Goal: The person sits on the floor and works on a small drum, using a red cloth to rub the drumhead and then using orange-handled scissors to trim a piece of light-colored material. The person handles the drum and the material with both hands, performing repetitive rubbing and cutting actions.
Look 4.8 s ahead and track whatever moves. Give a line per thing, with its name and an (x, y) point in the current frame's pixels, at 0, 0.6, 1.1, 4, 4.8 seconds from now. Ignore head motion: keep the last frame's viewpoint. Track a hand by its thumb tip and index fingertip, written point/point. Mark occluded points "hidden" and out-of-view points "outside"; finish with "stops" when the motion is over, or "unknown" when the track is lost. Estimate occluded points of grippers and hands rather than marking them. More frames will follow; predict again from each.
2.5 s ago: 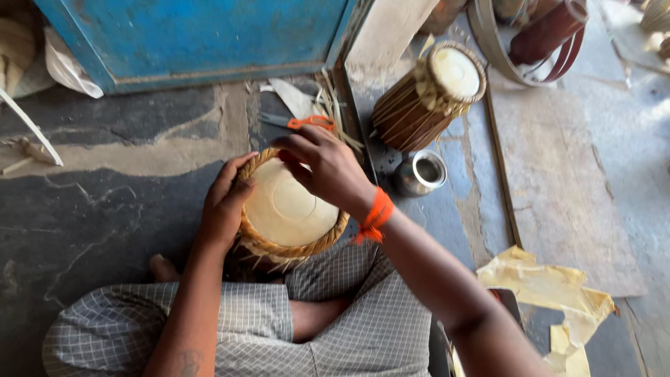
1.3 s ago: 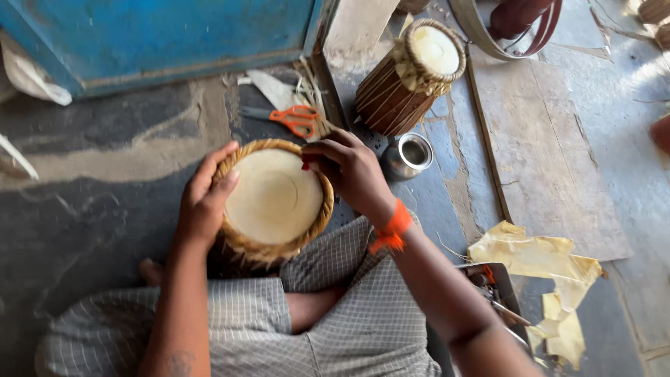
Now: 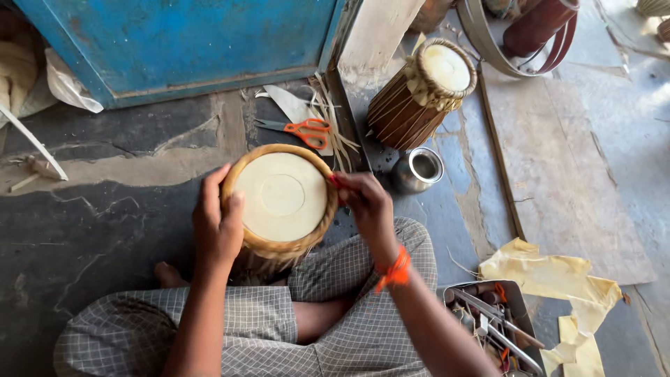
large red-brown laced drum: (276, 209) (277, 215) (280, 217) hidden (98, 199)
small red cloth: (333, 179) (313, 237) (312, 233) (449, 265) (441, 254)
right hand: (342, 189)/(338, 175) (325, 252)/(316, 239) (319, 238)/(312, 229) (451, 280)/(451, 267) (439, 244)/(435, 225)

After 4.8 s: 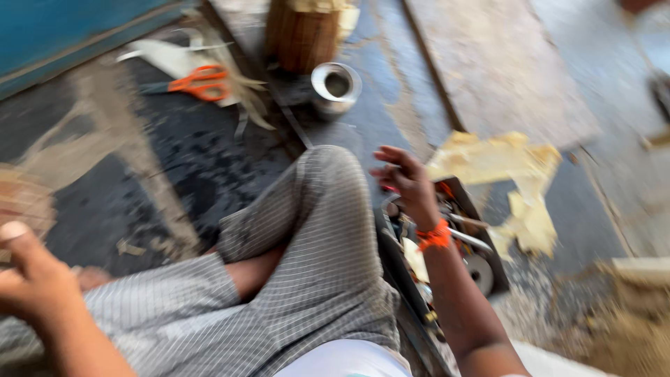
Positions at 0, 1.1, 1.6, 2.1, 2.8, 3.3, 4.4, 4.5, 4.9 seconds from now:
orange-handled scissors: (183, 85) (183, 85) (183, 85) (198, 78) (306, 65) (280, 85) (204, 222) (201, 221) (198, 222)
curved piece of pale hide: (176, 60) (176, 60) (176, 60) (176, 60) (212, 65) (162, 105) (145, 161) (147, 164) (136, 161)
left hand: (4, 251)/outside (48, 347)/outside unknown
right hand: (390, 171)/(384, 152) (328, 160)/(336, 150) (243, 93)/(237, 83) (229, 91)/(237, 92) (290, 107)/(287, 94) (270, 127)/(268, 121) (219, 251)/(223, 233) stops

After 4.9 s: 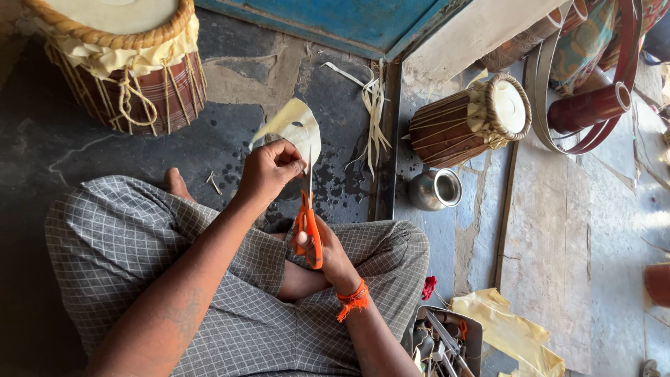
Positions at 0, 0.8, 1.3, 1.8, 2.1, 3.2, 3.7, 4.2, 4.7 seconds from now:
curved piece of pale hide: (293, 128) (295, 132) (300, 139) (303, 139) (304, 147) (311, 157) (310, 153) (309, 145) (315, 132)
left hand: (304, 163)/(301, 162) (297, 153)/(296, 157) (296, 152)/(296, 158) (294, 150)/(293, 157) (297, 156)/(296, 164) stops

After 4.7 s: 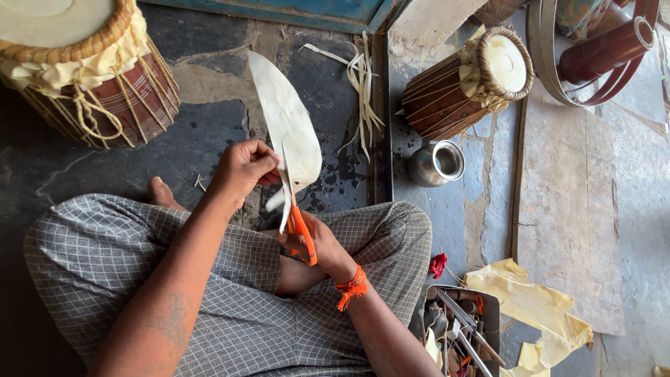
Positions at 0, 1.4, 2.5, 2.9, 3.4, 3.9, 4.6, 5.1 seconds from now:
curved piece of pale hide: (289, 124) (300, 126) (296, 126) (296, 135) (291, 139) (290, 142) (295, 158) (297, 162)
left hand: (275, 156)/(275, 159) (245, 147)/(234, 150) (268, 139)/(269, 142) (275, 148)/(274, 152) (268, 143)/(267, 148) stops
right hand: (283, 239)/(290, 233) (303, 235)/(291, 223) (286, 235)/(289, 224) (280, 231)/(289, 227) (274, 234)/(283, 228) stops

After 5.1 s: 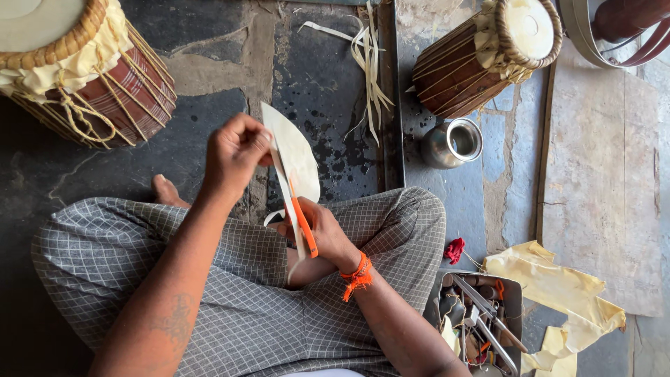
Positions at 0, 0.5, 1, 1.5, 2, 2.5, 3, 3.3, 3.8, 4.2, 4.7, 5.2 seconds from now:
orange-handled scissors: (293, 197) (294, 199) (299, 196) (305, 222) (368, 213) (399, 209) (380, 158) (354, 166) (296, 204) stops
curved piece of pale hide: (294, 154) (291, 157) (307, 186) (307, 186) (307, 186) (334, 137) (332, 158) (251, 125) (243, 114) (246, 118) (251, 121) (261, 128)
thin strip of pale hide: hidden hidden (298, 208) (286, 194) (321, 54) stops
left hand: (270, 133)/(269, 138) (271, 135)/(271, 140) (281, 144)/(275, 150) (246, 120)/(243, 124) (287, 77)/(285, 60) (313, 168)/(309, 169) (324, 196)/(327, 184) (279, 151)/(279, 144) (281, 144)/(277, 130) (280, 143)/(275, 134) (280, 148)/(276, 135) (277, 144)/(280, 143)
right hand: (280, 229)/(289, 220) (278, 230)/(288, 219) (284, 225)/(290, 219) (303, 255)/(302, 241) (370, 252)/(352, 238) (377, 244)/(371, 220) (339, 194)/(348, 183) (328, 201)/(330, 190) (284, 240)/(288, 231) (288, 236)/(293, 227) (292, 242)/(299, 234) (289, 243)/(299, 236)

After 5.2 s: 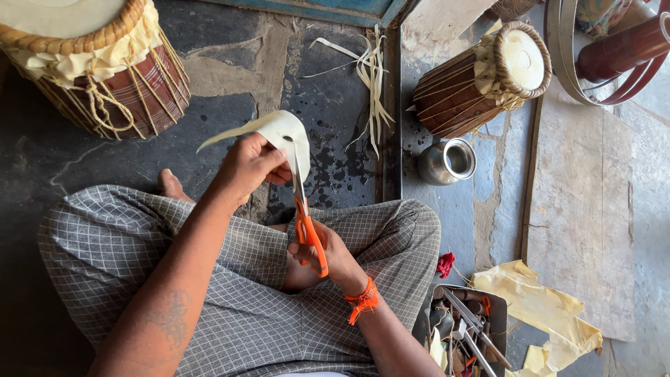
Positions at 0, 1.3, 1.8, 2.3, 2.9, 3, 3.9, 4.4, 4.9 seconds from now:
orange-handled scissors: (301, 212) (300, 210) (303, 207) (305, 209) (305, 208) (304, 208) (311, 197) (292, 209) (298, 209)
curved piece of pale hide: (283, 132) (298, 160) (299, 154) (298, 144) (297, 115) (297, 115) (315, 107) (276, 116) (289, 129)
left hand: (285, 150)/(288, 149) (286, 153)/(285, 160) (287, 155)/(289, 161) (292, 159)/(289, 162) (289, 155)/(288, 161) (283, 154)/(282, 164) (262, 166)/(256, 169) (266, 141)/(266, 144) (278, 146)/(277, 151)
right hand: (291, 248)/(299, 241) (293, 247)/(297, 241) (295, 243)/(299, 239) (295, 239)/(298, 236) (298, 239)/(296, 232) (299, 239)/(297, 231) (305, 235)/(299, 224) (285, 246)/(289, 241) (293, 242)/(291, 234)

